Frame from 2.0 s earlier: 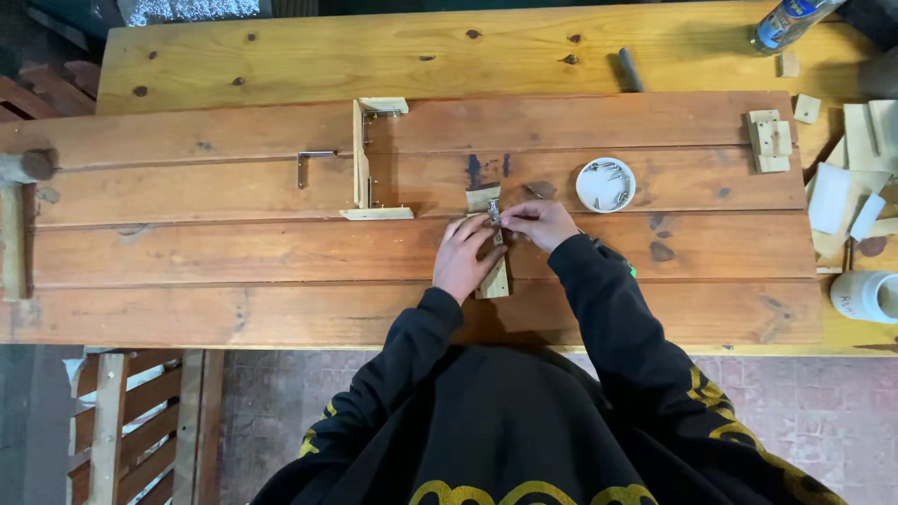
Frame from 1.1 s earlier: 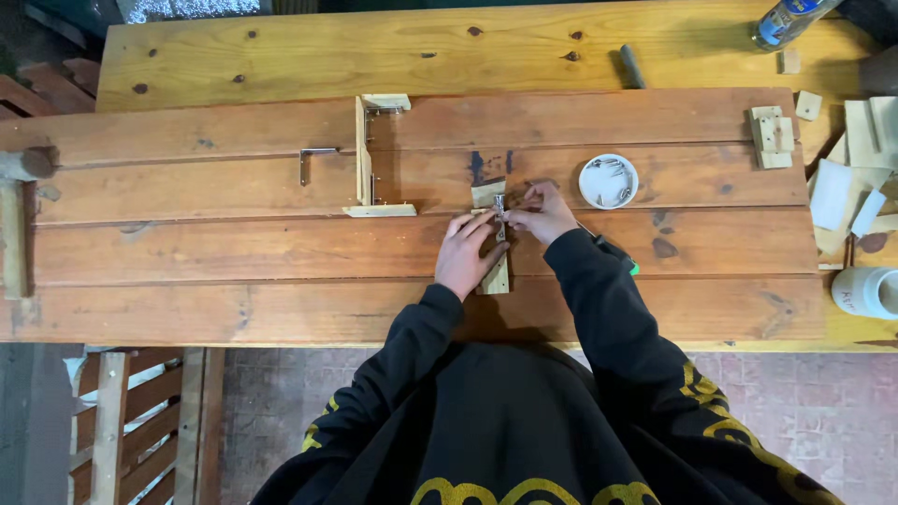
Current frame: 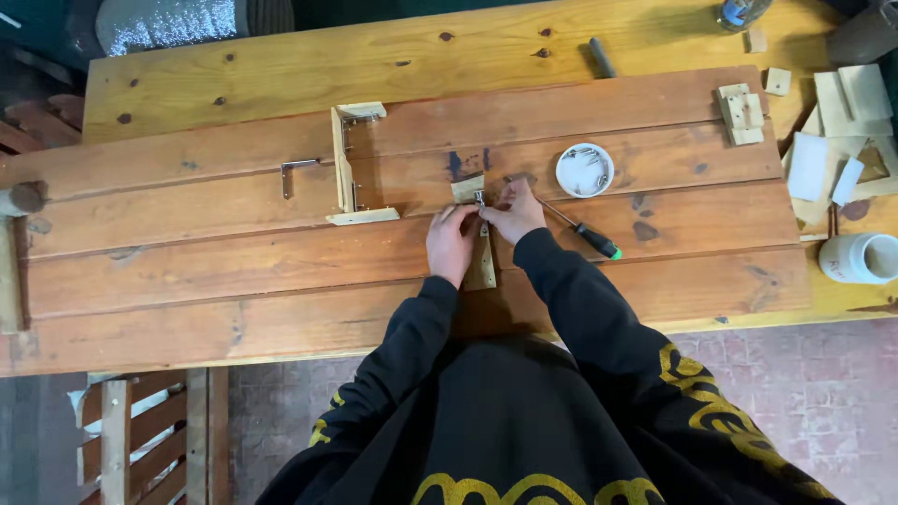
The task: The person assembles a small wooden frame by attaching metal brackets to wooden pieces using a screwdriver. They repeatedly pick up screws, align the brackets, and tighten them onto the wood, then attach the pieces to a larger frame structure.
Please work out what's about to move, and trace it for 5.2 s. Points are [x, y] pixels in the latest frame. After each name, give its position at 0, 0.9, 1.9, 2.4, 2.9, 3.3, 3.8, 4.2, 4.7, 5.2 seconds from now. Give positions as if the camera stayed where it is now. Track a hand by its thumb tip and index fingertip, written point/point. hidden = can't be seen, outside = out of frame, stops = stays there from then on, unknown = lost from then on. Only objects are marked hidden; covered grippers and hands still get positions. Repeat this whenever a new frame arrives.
black screwdriver with green cap: [581, 230] [583, 192] [511, 193] [515, 187] [518, 187] [489, 180] [483, 186] [495, 172] [486, 185] [494, 181]
right hand: [485, 210]/[504, 196] [574, 197]/[593, 178] [500, 195]/[516, 177] [509, 185]/[527, 168] [512, 185]/[530, 170] [498, 173]/[480, 142] [476, 178]/[487, 148] [475, 173]/[532, 174] [474, 170]/[508, 147] [478, 195]/[521, 184]

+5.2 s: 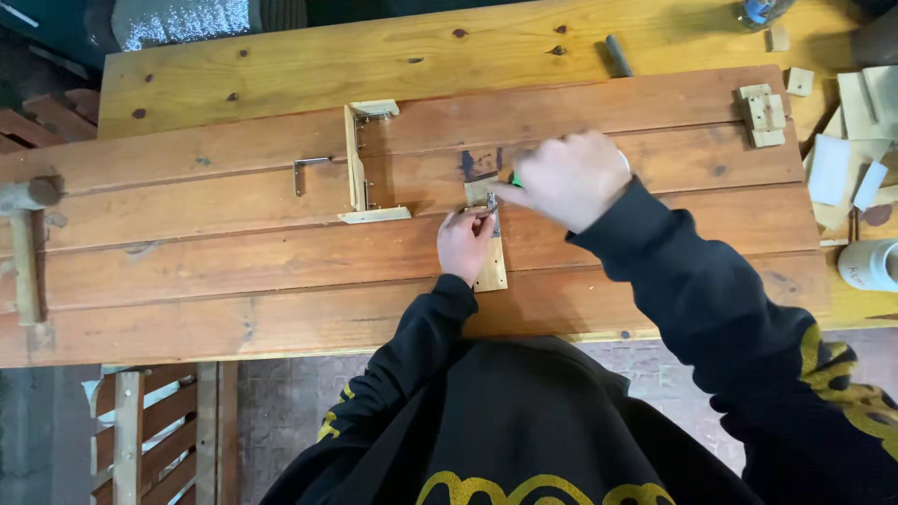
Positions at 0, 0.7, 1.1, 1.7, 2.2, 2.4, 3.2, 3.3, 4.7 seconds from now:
black screwdriver with green cap: [514, 181] [501, 193] [499, 195] [499, 181] [505, 184] [501, 193] [506, 179] [500, 182] [574, 242]
left hand: [493, 219]/[488, 216] [492, 220]/[488, 218] [491, 220]/[488, 219] [491, 219]/[488, 218] [492, 219]/[488, 218] [492, 219]/[488, 218] [492, 218]/[488, 218] [492, 219]/[488, 218] [506, 241]/[470, 216]
right hand: [497, 195]/[541, 184] [497, 185]/[541, 179] [492, 189]/[536, 181] [498, 194]/[485, 168] [513, 187]/[512, 180] [495, 183]/[529, 172] [496, 197]/[520, 173] [484, 191]/[528, 178] [590, 262]/[602, 243]

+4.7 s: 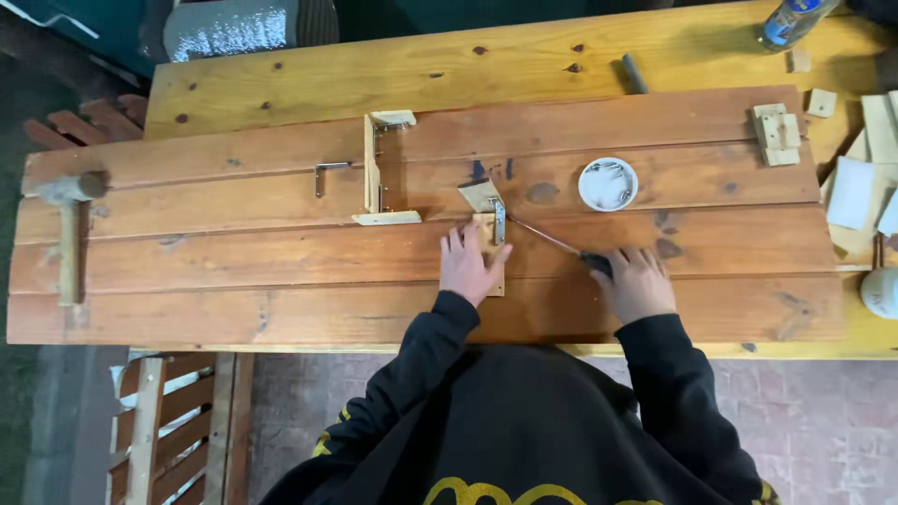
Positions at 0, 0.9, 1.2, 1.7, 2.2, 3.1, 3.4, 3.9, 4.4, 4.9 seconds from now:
pair of wooden slats joined by a bracket: [490, 234] [487, 217] [498, 228] [496, 196] [456, 65] [424, 68] [428, 69] [417, 65] [618, 80] [618, 80]
left hand: [511, 248]/[478, 224] [476, 259]/[461, 219] [473, 261]/[481, 236] [475, 224]/[485, 202] [444, 96]/[453, 95] [443, 99]/[453, 101] [445, 96]/[453, 100] [439, 86]/[444, 91] [365, 89]/[374, 81] [520, 270]/[525, 259]
right hand: [594, 273]/[608, 255] [526, 239]/[530, 221] [530, 271]/[538, 258] [526, 244]/[532, 234] [480, 144]/[495, 130] [473, 142]/[485, 138] [473, 142]/[486, 138] [470, 139]/[484, 138] [495, 129]/[518, 139] [709, 208]/[707, 218]

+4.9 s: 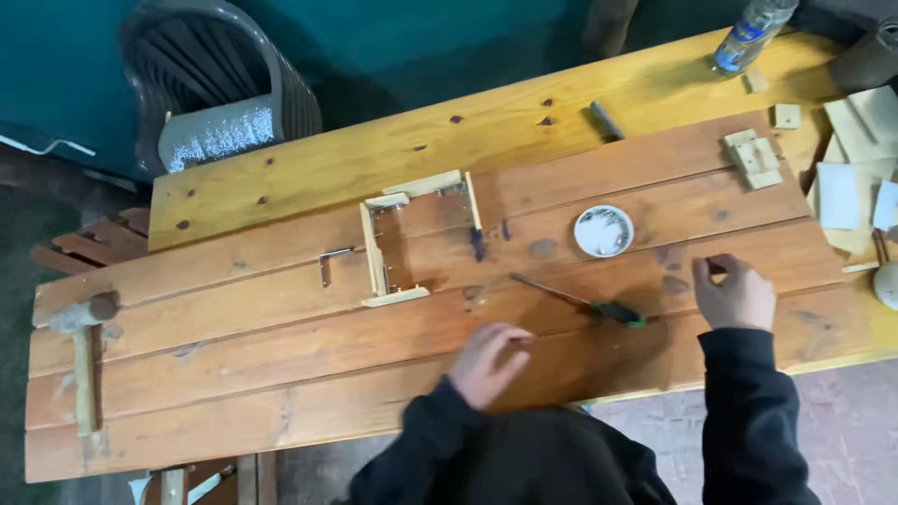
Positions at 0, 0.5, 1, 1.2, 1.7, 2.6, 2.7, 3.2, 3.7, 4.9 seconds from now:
small square wooden block: [762, 154] [762, 154] [762, 154] [762, 154] [750, 175] [573, 304] [553, 320] [532, 323] hidden [536, 311]
metal L-bracket: [330, 258] [330, 258] [330, 258] [330, 258] [330, 258] [330, 258] [330, 258] [330, 258] [337, 266] [537, 324]
left hand: [527, 353]/[531, 340] [627, 308]/[634, 296] [419, 250]/[410, 239] [426, 261]/[423, 248] [633, 274]/[639, 265] [562, 326]/[560, 280] [542, 339]/[539, 295] [529, 341]/[521, 302] [344, 295]/[320, 279] [520, 325]/[518, 310]
right hand: [701, 262]/[702, 270] [703, 221]/[709, 217] [544, 212]/[558, 188] [568, 190]/[585, 174] [725, 200]/[754, 189] [584, 321]/[589, 293] [566, 335]/[566, 305] [542, 341]/[537, 303] [356, 267]/[357, 258] [556, 330]/[554, 315]

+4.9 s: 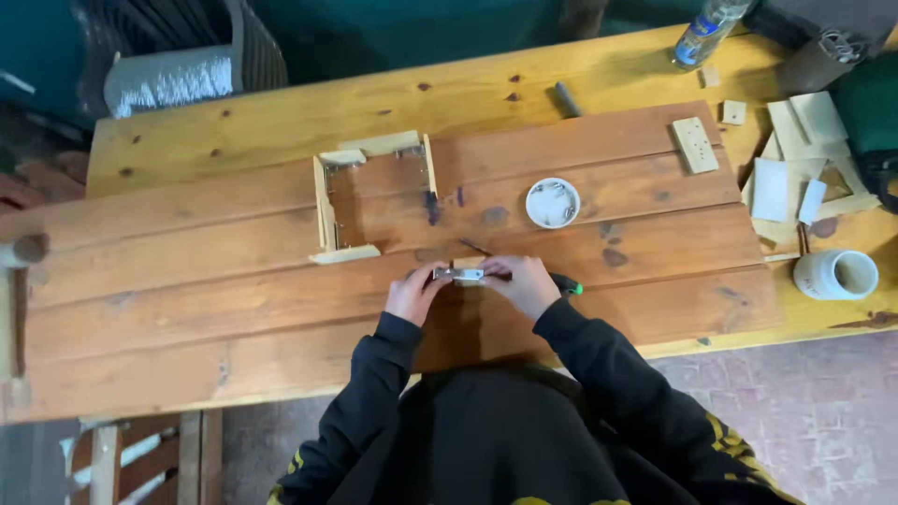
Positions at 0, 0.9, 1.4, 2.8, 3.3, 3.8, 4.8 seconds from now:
metal L-bracket: [460, 274] [449, 286] [436, 279] [431, 276] [433, 271] [443, 271] [424, 274]
left hand: [449, 279]/[447, 264] [454, 286]/[448, 261] [447, 280]/[442, 262] [447, 281]/[435, 262] [467, 291]/[458, 276] [462, 287]/[460, 277] [460, 285]/[453, 282]
right hand: [481, 282]/[481, 268] [477, 282]/[476, 275] [469, 277]/[469, 271] [468, 278]/[468, 269] [468, 277]/[468, 267] [568, 196]/[567, 196] [471, 274]/[468, 267]

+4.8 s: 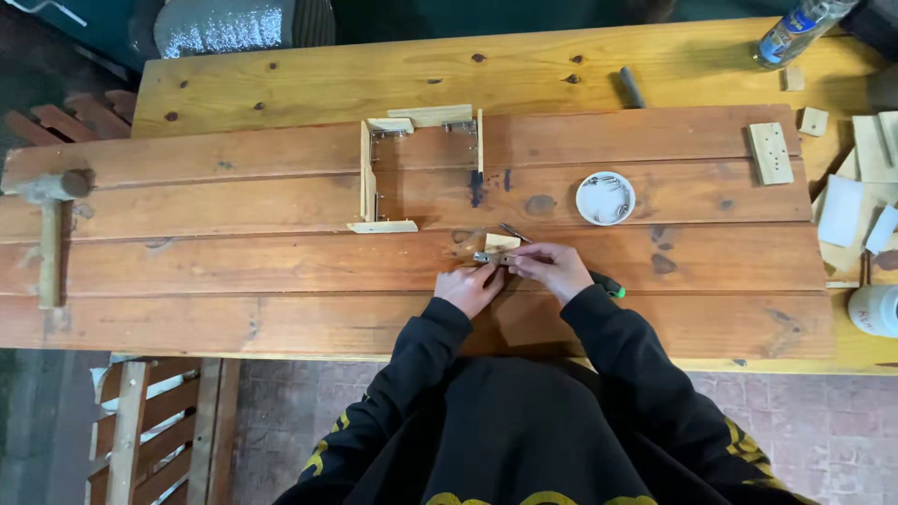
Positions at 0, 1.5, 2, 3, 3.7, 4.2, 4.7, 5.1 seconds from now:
black screwdriver with green cap: [600, 282] [562, 258] [623, 236] [544, 250] [516, 245] [509, 255] [526, 238] [531, 243]
right hand: [514, 262]/[512, 253] [536, 256]/[549, 248] [610, 249]/[628, 230] [543, 245]/[554, 236] [517, 239]/[533, 212] [527, 252]/[511, 242] [529, 242]/[531, 213] [542, 245]/[547, 230]

